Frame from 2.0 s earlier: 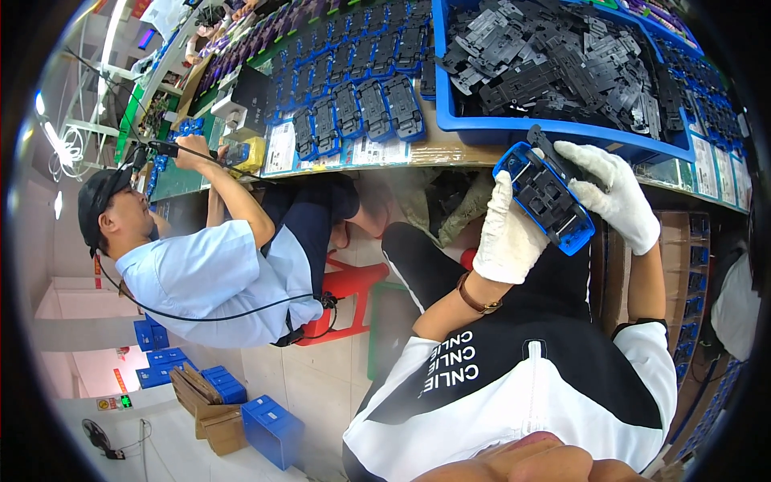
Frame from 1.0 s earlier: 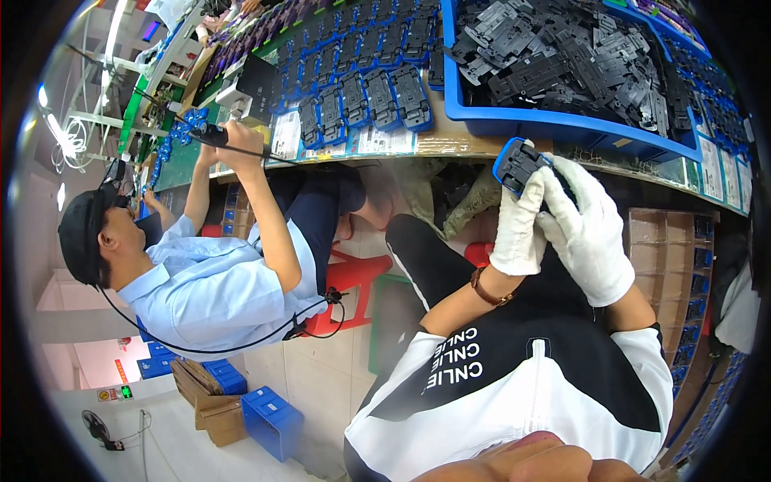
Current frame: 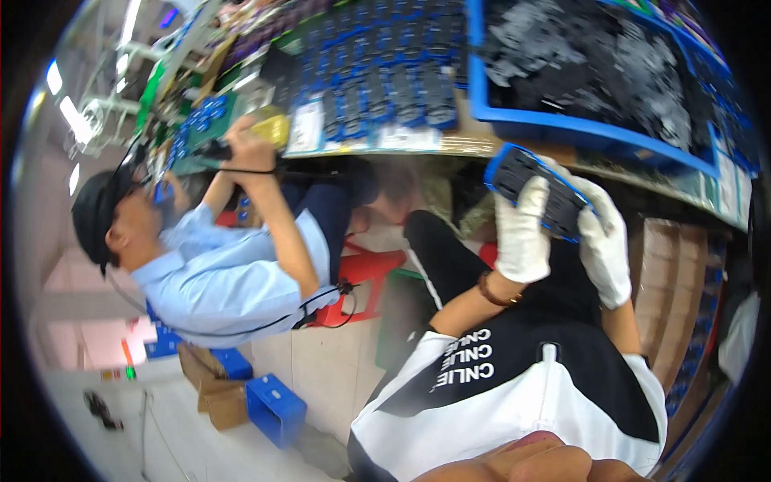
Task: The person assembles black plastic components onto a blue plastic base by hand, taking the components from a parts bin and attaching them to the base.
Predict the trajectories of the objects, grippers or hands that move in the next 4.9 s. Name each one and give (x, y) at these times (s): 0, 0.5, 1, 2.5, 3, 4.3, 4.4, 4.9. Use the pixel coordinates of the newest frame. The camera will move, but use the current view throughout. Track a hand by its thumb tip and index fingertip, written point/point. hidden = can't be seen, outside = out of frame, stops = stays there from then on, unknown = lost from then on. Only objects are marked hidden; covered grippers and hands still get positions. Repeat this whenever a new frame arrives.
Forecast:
blue toy car body: (538, 192) (441, 166) (321, 114) (335, 109) stops
black plastic chassis plate: (538, 194) (437, 165) (320, 112) (335, 107) stops
blue toy car body: hidden hidden hidden (598, 152) (558, 169) (576, 185) (571, 182) (551, 175)
black plastic chassis plate: hidden hidden hidden hidden hidden (625, 170) (591, 186) (553, 172)
left hand: (541, 184)/(533, 162) (433, 169)/(418, 158) (334, 141)/(320, 121) (574, 151)/(595, 132) (520, 155)/(548, 138) (508, 164)/(568, 143) (508, 166)/(566, 144) (557, 171)/(551, 143)
right hand: (577, 219)/(574, 183) (575, 201)/(570, 177) (665, 215)/(664, 201) (644, 200)/(647, 181) (637, 73)/(641, 65) (632, 209)/(652, 168) (602, 225)/(623, 180) (581, 209)/(581, 167)

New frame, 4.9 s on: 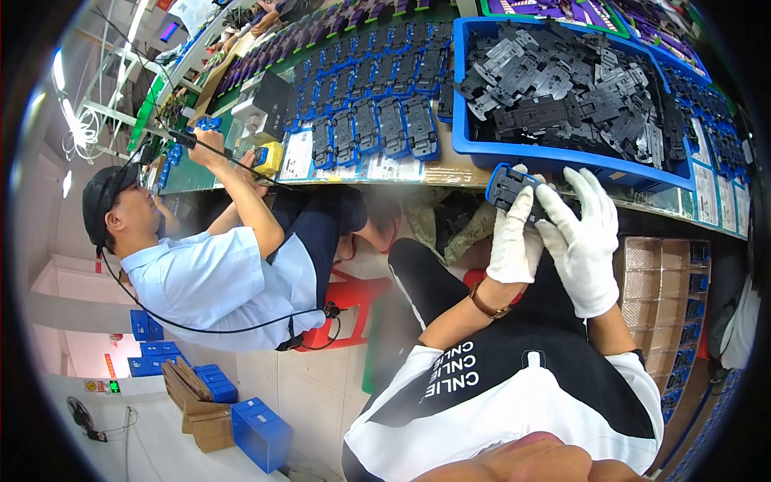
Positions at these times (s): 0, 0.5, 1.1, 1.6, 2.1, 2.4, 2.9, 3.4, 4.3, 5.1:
blue toy car body: (523, 199) (525, 202) (519, 212) (518, 203) (353, 182) (306, 132) (305, 136) hidden hidden hidden
black plastic chassis plate: (524, 196) (525, 204) (519, 214) (517, 205) (351, 181) (305, 128) (306, 134) hidden hidden hidden
blue toy car body: hidden hidden hidden hidden hidden hidden hidden (720, 163) (537, 193) (548, 218)
left hand: (528, 195)/(523, 170) (525, 199)/(513, 167) (529, 210)/(513, 180) (517, 203)/(508, 181) (340, 171)/(322, 169) (313, 136)/(299, 132) (294, 150)/(284, 148) (350, 192)/(350, 182) (507, 184)/(527, 167) (509, 201)/(540, 180)
right hand: (551, 228)/(548, 190) (571, 222)/(560, 195) (561, 236)/(553, 208) (545, 239)/(550, 205) (564, 234)/(566, 209) (610, 241)/(610, 228) (705, 212)/(710, 205) (717, 170)/(721, 172) (623, 129)/(616, 107) (634, 144)/(632, 134)

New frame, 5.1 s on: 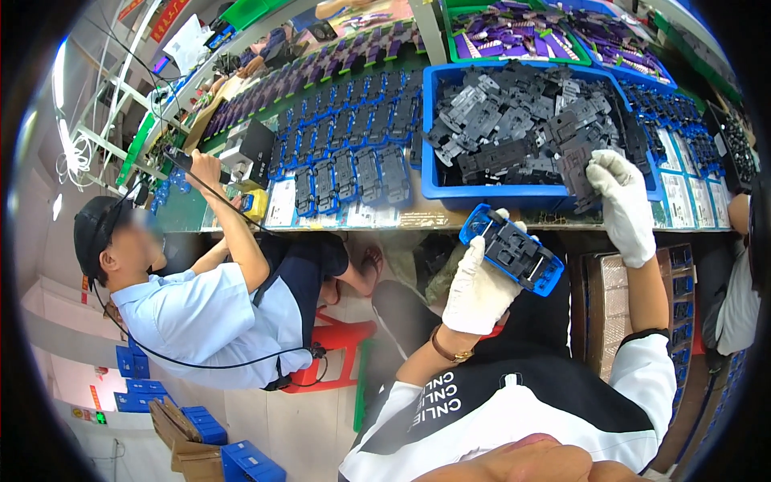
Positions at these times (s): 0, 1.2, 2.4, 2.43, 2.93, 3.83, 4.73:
blue toy car body: (512, 249) (506, 259) (493, 230) (492, 231) (476, 235) (482, 245) (466, 255)
black plastic chassis plate: hidden hidden (516, 214) (509, 215) (478, 231) (482, 248) (466, 257)
left hand: (473, 238)/(503, 216) (471, 241)/(501, 229) (443, 227)/(483, 199) (443, 228)/(483, 199) (479, 232)/(478, 215) (482, 240)/(468, 217) (464, 250)/(450, 231)
right hand: (592, 169)/(589, 160) (587, 131)/(573, 107) (521, 239)/(524, 196) (518, 241)/(522, 198) (497, 247)/(486, 215) (520, 257)/(514, 233) (507, 264)/(502, 242)

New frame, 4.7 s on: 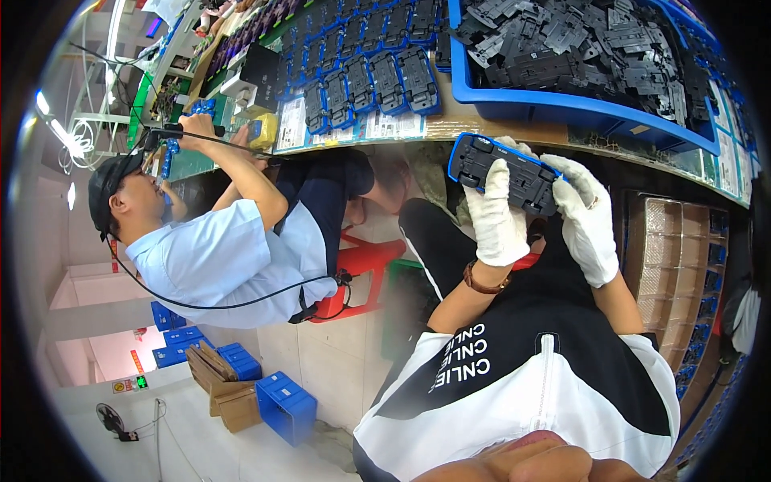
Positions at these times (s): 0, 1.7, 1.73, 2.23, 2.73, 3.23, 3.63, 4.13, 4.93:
blue toy car body: (506, 174) (525, 241) (524, 242) (524, 247) (528, 252) (534, 254) (530, 251) stops
black plastic chassis plate: (506, 176) (586, 231) (590, 232) (573, 235) (572, 247) (579, 246) (553, 262) (539, 252) (567, 245)
left hand: (505, 167)/(486, 143) (517, 239)/(522, 221) (521, 239)/(521, 221) (530, 246)/(523, 229) (487, 255)/(530, 228) (492, 253)/(535, 231) (502, 257)/(531, 228) (517, 262)/(542, 235) (516, 242)/(535, 224)
right hand: (554, 189)/(548, 162) (595, 246)/(579, 215) (598, 246)/(582, 215) (565, 254)/(568, 231) (560, 260)/(566, 233) (580, 268)/(580, 234) (551, 285)/(570, 249) (544, 265)/(552, 241) (582, 246)/(574, 232)

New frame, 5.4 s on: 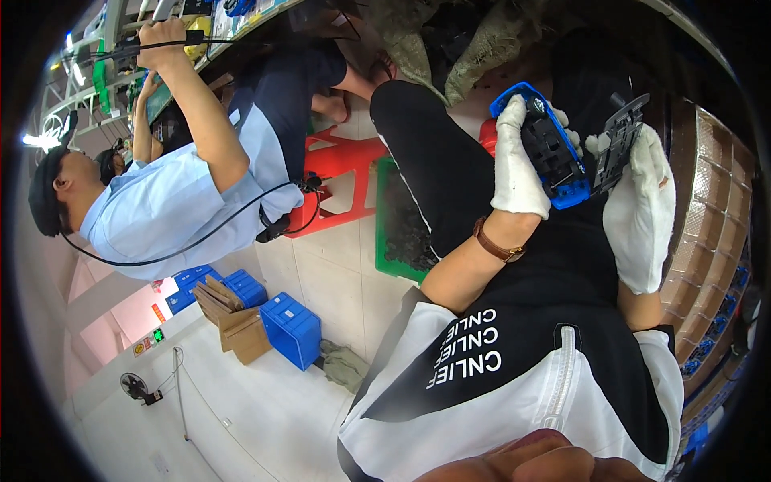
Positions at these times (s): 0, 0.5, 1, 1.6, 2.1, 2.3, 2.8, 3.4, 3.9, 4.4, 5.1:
blue toy car body: (543, 145) (545, 153) (546, 154) (554, 164) (565, 177) (562, 170) (553, 146) (551, 144) (548, 144) (547, 143) (560, 151)
black plastic chassis plate: (618, 142) (618, 144) (615, 134) (625, 138) (632, 147) (635, 148) (610, 171) (595, 170) (592, 172) (645, 155) (636, 156)
left hand: (513, 97)/(548, 109) (522, 107)/(549, 118) (528, 110)/(539, 116) (537, 118)/(540, 121) (557, 131)/(560, 132) (542, 120)/(553, 120) (519, 110)/(537, 104) (515, 113)/(532, 104) (508, 112)/(529, 105) (500, 106)/(525, 100) (473, 118)/(539, 106)
right hand: (645, 147)/(621, 124) (640, 153)/(626, 123) (638, 140)/(620, 114) (644, 143)/(629, 123) (654, 153)/(635, 129) (656, 155)/(640, 130) (585, 199)/(614, 144) (584, 187)/(604, 148) (585, 189)/(606, 150) (640, 155)/(631, 147) (608, 193)/(645, 122)

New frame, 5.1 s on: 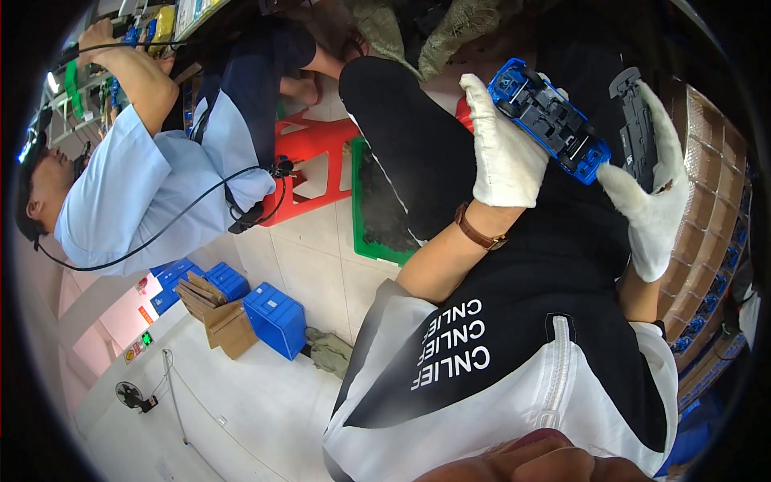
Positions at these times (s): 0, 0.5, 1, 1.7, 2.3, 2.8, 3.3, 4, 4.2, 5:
blue toy car body: (549, 120) (546, 121) (543, 120) (540, 119) (544, 93) (263, 15) outside hidden hidden hidden
black plastic chassis plate: (635, 128) (557, 123) (547, 122) (538, 122) (541, 95) (257, 16) outside hidden hidden hidden
left hand: (451, 85)/(524, 73) (476, 93)/(545, 78) (544, 99)/(525, 67) (541, 100)/(514, 68) (551, 100)/(530, 69) (246, 12)/(234, 6) outside (420, 16)/(424, 7) (487, 7)/outside outside
right hand: (605, 167)/(643, 93) (557, 153)/(577, 86) (584, 163)/(600, 96) (581, 155)/(573, 118) (583, 144)/(587, 101) (606, 117)/(603, 88) (653, 116)/(660, 93) unknown

